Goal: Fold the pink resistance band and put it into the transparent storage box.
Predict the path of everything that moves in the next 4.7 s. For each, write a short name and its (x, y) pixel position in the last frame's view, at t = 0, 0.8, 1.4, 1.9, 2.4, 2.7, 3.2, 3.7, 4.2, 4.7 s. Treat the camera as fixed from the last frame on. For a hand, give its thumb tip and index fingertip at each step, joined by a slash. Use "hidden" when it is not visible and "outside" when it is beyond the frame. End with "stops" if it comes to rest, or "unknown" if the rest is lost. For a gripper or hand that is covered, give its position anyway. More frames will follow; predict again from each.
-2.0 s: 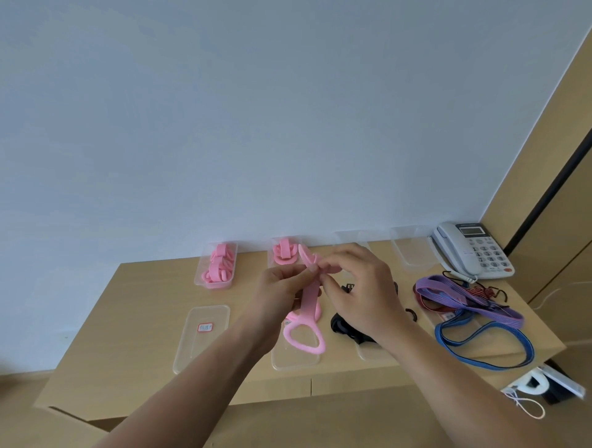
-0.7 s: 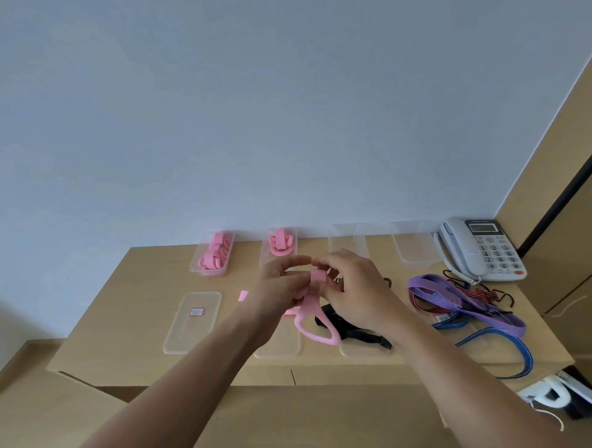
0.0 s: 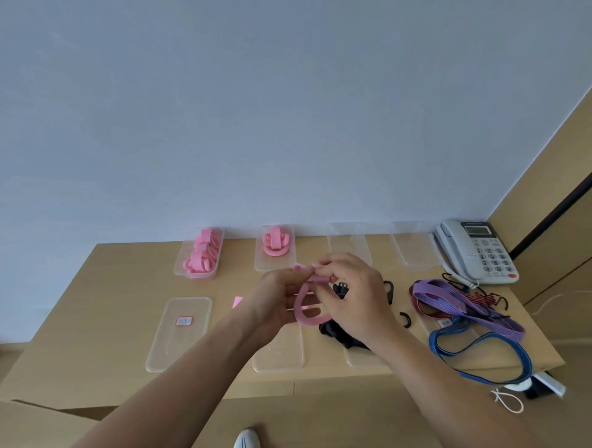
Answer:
pink resistance band: (310, 288) (258, 285) (260, 286) (276, 259) (275, 261) (280, 259) (280, 259) (280, 259) (280, 259) hidden
pink resistance band: (238, 302) (238, 302) (238, 302) (238, 302) (238, 302) (266, 280) (249, 254) (209, 201) (254, 207) (279, 220)
left hand: (316, 273)/(324, 280) (247, 284)/(255, 266) (248, 281)/(260, 271) (264, 242)/(263, 245) (253, 263)/(249, 252) (258, 284)/(261, 275) (267, 278)/(270, 275) (271, 210)/(273, 215) (280, 196)/(290, 207) (293, 214)/(305, 211)
right hand: (318, 282)/(316, 274) (253, 281)/(248, 274) (248, 292)/(249, 268) (272, 256)/(268, 244) (277, 259)/(274, 249) (295, 288)/(301, 290) (277, 253)/(277, 254) (279, 192)/(271, 182) (291, 197)/(285, 193) (308, 209)/(307, 208)

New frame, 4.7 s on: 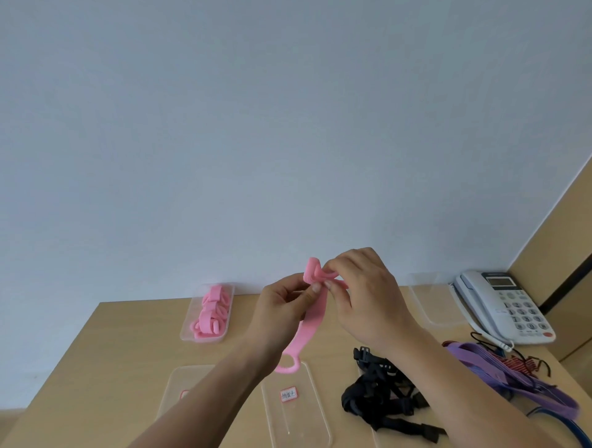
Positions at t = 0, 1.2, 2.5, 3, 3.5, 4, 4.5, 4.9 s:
pink resistance band: (313, 312) (321, 334) (324, 316) (331, 327) (328, 335) (335, 330) (339, 316) (340, 310)
left hand: (316, 284)/(329, 281) (325, 300)/(319, 270) (331, 295)/(344, 288) (327, 276)/(347, 296) (332, 308)/(333, 288) (343, 294)/(349, 306) (341, 285)/(354, 298) (339, 292)/(353, 299)
right hand: (331, 278)/(330, 278) (330, 293)/(322, 282) (341, 294)/(333, 281) (342, 302)/(339, 293) (342, 301)/(332, 285) (348, 298)/(345, 286) (344, 294)/(349, 292) (352, 291)/(345, 279)

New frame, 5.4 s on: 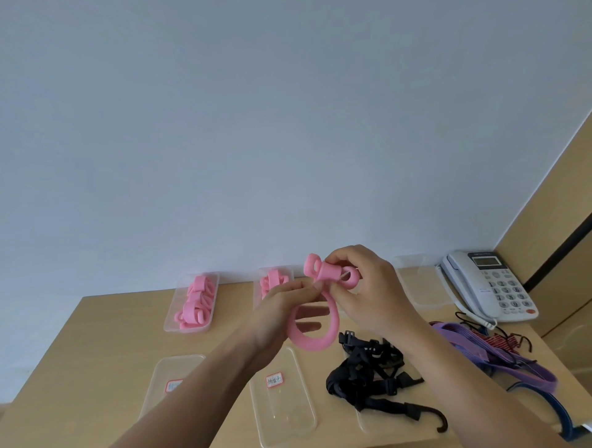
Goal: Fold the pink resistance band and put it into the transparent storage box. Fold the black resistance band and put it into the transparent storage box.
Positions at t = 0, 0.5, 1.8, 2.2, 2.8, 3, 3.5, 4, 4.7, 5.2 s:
pink resistance band: (321, 291) (313, 305) (254, 334) (263, 300) (268, 308) (269, 308) stops
black strap with hooks: (356, 383) (356, 383) (356, 383) (356, 383) (356, 383) (356, 383) (356, 383) (360, 377) (391, 333) (394, 316)
left hand: (322, 283)/(329, 294) (319, 281)/(332, 290) (255, 329)/(263, 324) (248, 320)/(249, 318) (251, 317)/(251, 317) (248, 314)/(245, 312) (285, 336)/(289, 326) (339, 371)/(341, 362) (390, 345)/(385, 328) (393, 261)/(411, 259)
right hand: (324, 279)/(327, 268) (323, 284)/(318, 280) (256, 344)/(257, 330) (266, 309)/(267, 298) (274, 306)/(271, 306) (276, 311)/(269, 302) (310, 364)/(312, 347) (365, 413)/(379, 376) (410, 309)/(407, 313) (444, 272)/(422, 267)

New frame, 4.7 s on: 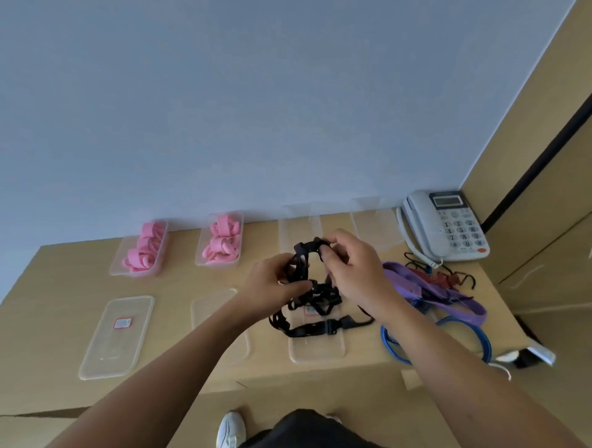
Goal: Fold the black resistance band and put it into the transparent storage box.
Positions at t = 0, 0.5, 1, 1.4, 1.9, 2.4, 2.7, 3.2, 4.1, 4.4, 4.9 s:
black strap with hooks: (303, 272) (248, 256) outside hidden hidden hidden hidden hidden hidden hidden hidden
left hand: (306, 284)/(304, 268) (255, 189)/(278, 188) (96, 284)/(96, 187) unknown
right hand: (323, 248)/(319, 252) (315, 201)/(300, 197) (135, 283)/(100, 235) unknown

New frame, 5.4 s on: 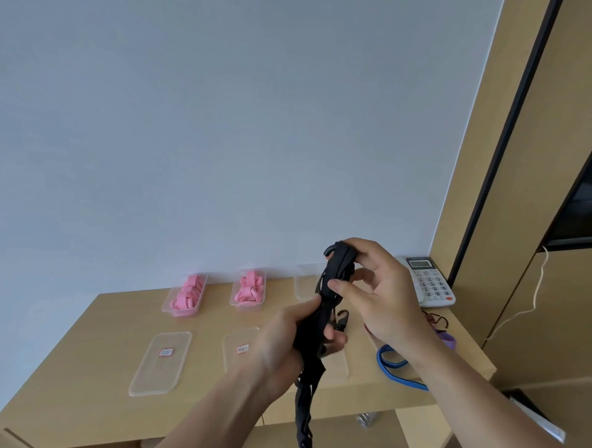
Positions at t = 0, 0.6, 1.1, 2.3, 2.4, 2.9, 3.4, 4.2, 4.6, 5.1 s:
black strap with hooks: (319, 319) (317, 325) (326, 310) (330, 316) (332, 317) (320, 297) (303, 310) (327, 343) (334, 348) (335, 329)
left hand: (322, 300)/(342, 318) (308, 274)/(336, 278) (326, 271)/(350, 285) (319, 271)/(348, 294) (319, 264)/(348, 290) (313, 263)/(316, 267) (297, 278)/(285, 263) (344, 385)/(340, 321) (332, 380)/(343, 336) (343, 333)/(354, 304)
right hand: (332, 283)/(335, 248) (326, 296)/(323, 275) (322, 312)/(330, 266) (339, 291)/(337, 265) (336, 300)/(331, 276) (305, 339)/(327, 278) (333, 341)/(324, 319) (321, 326)/(337, 319) (359, 343)/(344, 330) (361, 302)/(353, 292)

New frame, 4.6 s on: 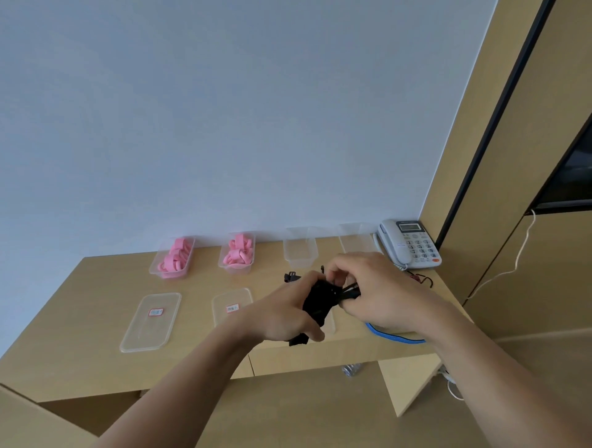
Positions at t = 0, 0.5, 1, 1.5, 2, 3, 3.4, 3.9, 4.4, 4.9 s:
black strap with hooks: (319, 303) (320, 284) (314, 269) (330, 274) (306, 254) (296, 241) stops
black strap with hooks: hidden hidden (334, 272) (334, 272) (334, 272) (334, 272) (334, 272) (305, 259) (343, 205) (354, 229)
left hand: (317, 334)/(329, 293) (328, 288)/(341, 261) (320, 253)/(317, 251) (345, 283)/(323, 260) (318, 266)/(304, 247) (289, 251)/(286, 254) (289, 252)/(285, 254) (292, 261)/(293, 257) (325, 239)/(328, 237) (295, 218)/(303, 225)
right hand: (345, 298)/(330, 285) (348, 259)/(340, 248) (324, 298)/(310, 272) (334, 274)/(326, 282) (304, 258)/(302, 252) (292, 244)/(304, 246) (309, 250)/(314, 248) (316, 283)/(318, 280) (342, 218)/(332, 222) (337, 254)/(331, 260)

